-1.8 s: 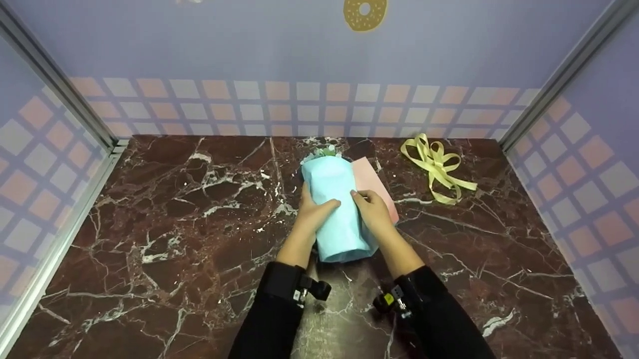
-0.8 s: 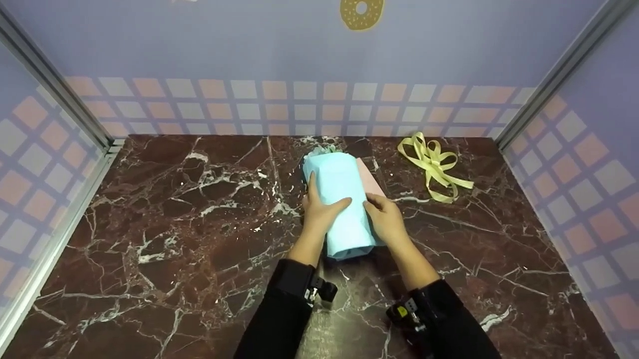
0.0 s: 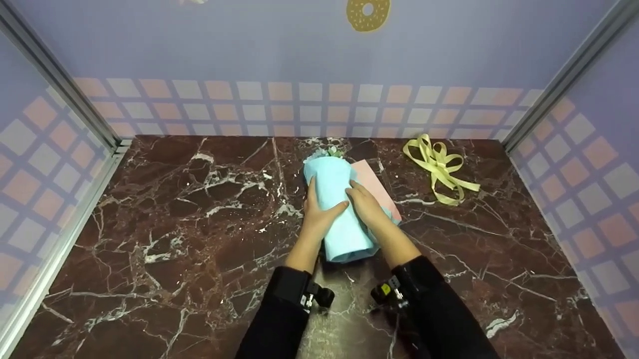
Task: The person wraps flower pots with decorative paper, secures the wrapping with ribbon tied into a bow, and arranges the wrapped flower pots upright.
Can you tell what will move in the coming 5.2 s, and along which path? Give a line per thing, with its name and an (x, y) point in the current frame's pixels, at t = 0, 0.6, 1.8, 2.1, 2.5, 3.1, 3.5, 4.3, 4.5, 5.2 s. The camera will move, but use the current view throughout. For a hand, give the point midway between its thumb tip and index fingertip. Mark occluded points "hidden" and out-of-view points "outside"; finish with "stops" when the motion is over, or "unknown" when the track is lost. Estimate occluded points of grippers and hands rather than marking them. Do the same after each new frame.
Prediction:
left hand: (326, 185) (321, 188) (323, 182) (355, 190) (363, 205) (366, 208) (367, 212) (368, 210) (367, 210) (360, 196)
right hand: (347, 179) (349, 183) (355, 196) (357, 197) (362, 199) (372, 195) (390, 198) (382, 214) (381, 212) (373, 211)

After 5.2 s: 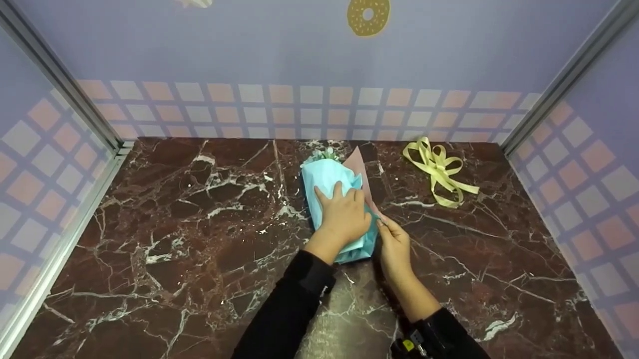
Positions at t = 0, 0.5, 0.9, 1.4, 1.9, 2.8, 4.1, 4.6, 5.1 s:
flower pot wrapped in blue paper: (338, 206) (332, 208) (332, 208) (329, 209) (327, 208) (320, 208) (325, 212) (332, 212) (341, 212)
left hand: (360, 198) (353, 188) (349, 189) (340, 190) (335, 191) (290, 187) (307, 198) (310, 198) (321, 199)
right hand: (373, 213) (359, 215) (349, 221) (345, 225) (346, 206) (316, 202) (329, 204) (341, 206) (352, 204)

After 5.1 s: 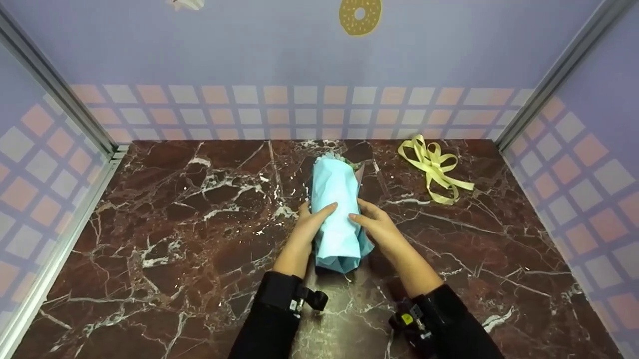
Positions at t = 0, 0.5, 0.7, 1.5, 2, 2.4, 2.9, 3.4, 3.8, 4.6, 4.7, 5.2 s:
flower pot wrapped in blue paper: (337, 211) (335, 209) (333, 204) (331, 204) (330, 204) (330, 205) (329, 205) (328, 206) (327, 205) stops
left hand: (317, 198) (311, 194) (310, 193) (316, 186) stops
right hand: (347, 203) (347, 199) (345, 196) (343, 200) (343, 189) (339, 187) (342, 185) (348, 182) (347, 181) (338, 172) stops

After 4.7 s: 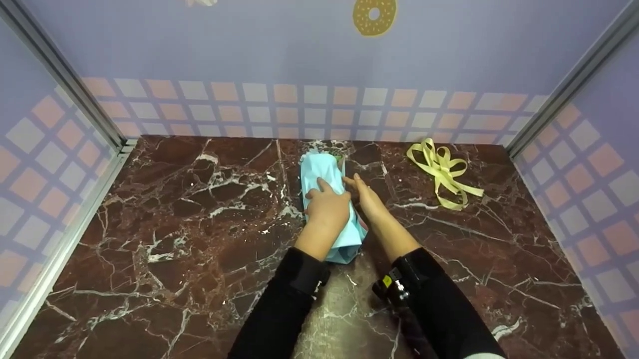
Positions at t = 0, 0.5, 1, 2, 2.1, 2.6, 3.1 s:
right hand: (345, 172) (344, 174) (376, 192) (432, 201) (437, 198) (467, 156) (483, 94)

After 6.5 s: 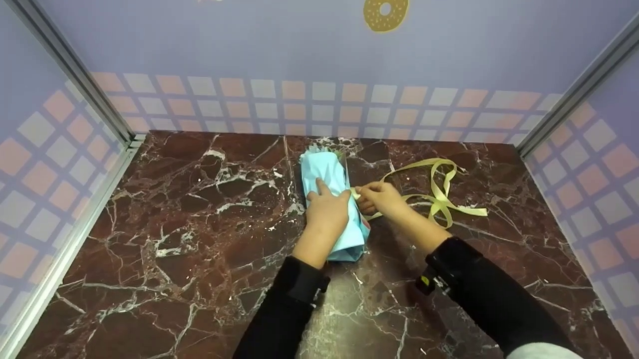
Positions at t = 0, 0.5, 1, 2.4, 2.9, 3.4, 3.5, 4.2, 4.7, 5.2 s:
flower pot wrapped in blue paper: hidden (331, 204) (331, 204) (342, 201) (347, 200) (348, 206) (349, 205) (349, 208) stops
yellow ribbon: hidden (433, 195) (433, 195) (434, 196) (435, 197) (436, 198) (436, 197) (432, 200) (425, 208) (417, 208)

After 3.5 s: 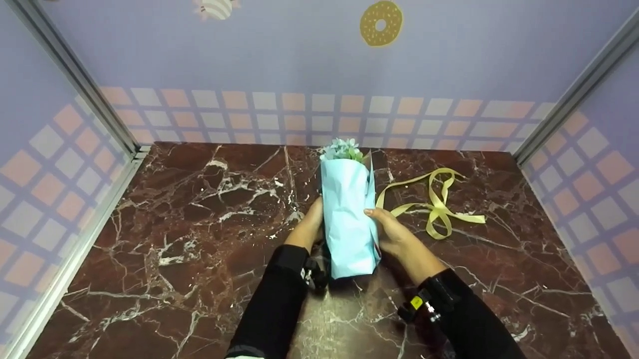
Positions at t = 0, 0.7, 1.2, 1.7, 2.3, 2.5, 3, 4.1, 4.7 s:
yellow ribbon: (433, 204) (430, 207) (423, 215) (415, 215) (414, 215) (415, 216) (408, 218) (304, 226) (331, 192)
left hand: (333, 191) (312, 189) (290, 192) (273, 192) (313, 211) (312, 203) (288, 181) (289, 141) (334, 125)
right hand: (357, 209) (356, 211) (358, 213) (358, 216) (360, 217) (360, 218) (357, 215) (349, 207) (344, 207)

